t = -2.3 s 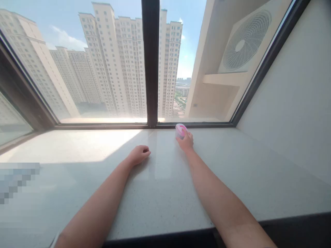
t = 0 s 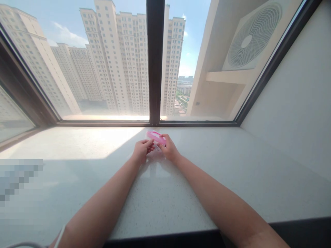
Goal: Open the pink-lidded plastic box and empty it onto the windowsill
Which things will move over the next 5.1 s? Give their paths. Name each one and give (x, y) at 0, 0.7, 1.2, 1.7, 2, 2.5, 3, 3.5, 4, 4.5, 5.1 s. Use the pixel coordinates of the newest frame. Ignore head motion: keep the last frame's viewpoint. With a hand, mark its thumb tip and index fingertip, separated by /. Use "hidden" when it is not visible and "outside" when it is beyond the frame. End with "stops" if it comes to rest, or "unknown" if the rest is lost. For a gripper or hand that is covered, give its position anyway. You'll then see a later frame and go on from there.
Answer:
left hand: (155, 139)/(154, 144) (154, 139)/(153, 145) (154, 139)/(152, 144) (153, 143)/(147, 149) (142, 143)/(144, 132) (151, 149)/(149, 135) (152, 149)/(150, 136) (151, 144)/(150, 137) (151, 144)/(150, 137) (151, 145)/(150, 138) (149, 140)/(149, 139)

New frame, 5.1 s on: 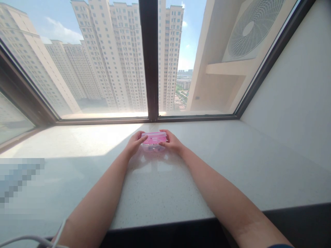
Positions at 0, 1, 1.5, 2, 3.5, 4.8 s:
pink oval tray: (154, 138) (153, 143) (153, 143) (153, 143) (154, 141) (143, 128)
left hand: (147, 136)/(147, 135) (140, 130)/(144, 139) (140, 130)/(143, 141) (140, 133)/(139, 141) (148, 135)/(148, 135) (133, 129)/(135, 128)
right hand: (159, 144)/(160, 132) (159, 146)/(158, 133) (160, 146)/(159, 136) (163, 137)/(163, 137) stops

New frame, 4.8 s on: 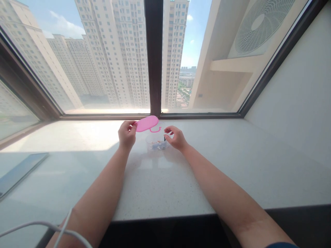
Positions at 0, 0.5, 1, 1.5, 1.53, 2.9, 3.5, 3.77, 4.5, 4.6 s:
clear plastic box with pink handle: (156, 141) (156, 141) (156, 141) (158, 141) (158, 141) (162, 131) (159, 129) (152, 128) (141, 127) (141, 127)
pink oval tray: (146, 124) (129, 134) (132, 137) (134, 139) (125, 144) stops
bunch of small metal clips: (158, 145) (158, 145) (158, 145) (159, 145) (159, 145) (160, 140) (157, 139) (153, 137) (142, 136) (142, 136)
left hand: (136, 124)/(137, 124) (121, 131)/(122, 131) unknown
right hand: (166, 135)/(165, 132) (166, 136)/(165, 133) (163, 136)/(165, 132) (165, 149)/(164, 135) (165, 149)/(164, 135) (163, 137)/(165, 127) (160, 137)/(163, 125) (166, 132)/(167, 125) stops

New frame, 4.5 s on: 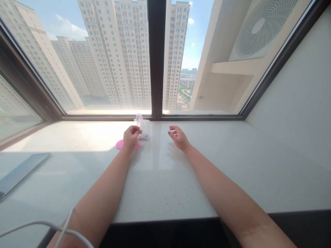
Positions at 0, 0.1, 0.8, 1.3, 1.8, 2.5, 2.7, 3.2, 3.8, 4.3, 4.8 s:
clear plastic box with pink handle: (143, 128) (143, 128) (137, 127) (134, 126) (132, 126) (129, 126) (129, 126) (129, 124) (133, 122) (137, 122) (158, 133)
bunch of small metal clips: (144, 137) (143, 137) (138, 136) (137, 134) (134, 136) stops
left hand: (141, 131)/(140, 129) (140, 131)/(139, 129) (136, 128)/(133, 127) (133, 128)/(129, 127) (129, 129)/(125, 128) (126, 131)/(122, 130) (125, 130)/(122, 129) (127, 128)/(122, 127) (131, 125)/(127, 125) (138, 128)/(134, 125) (157, 142)/(156, 139)

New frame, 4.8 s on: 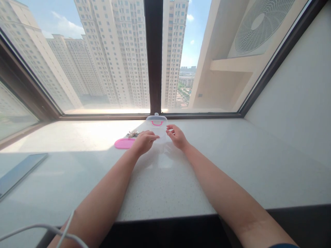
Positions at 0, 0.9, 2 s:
left hand: (156, 140)/(155, 138) (154, 138)/(156, 138) (151, 135)/(153, 134)
right hand: (167, 131)/(166, 127) (165, 134)/(172, 120) (165, 137)/(167, 124)

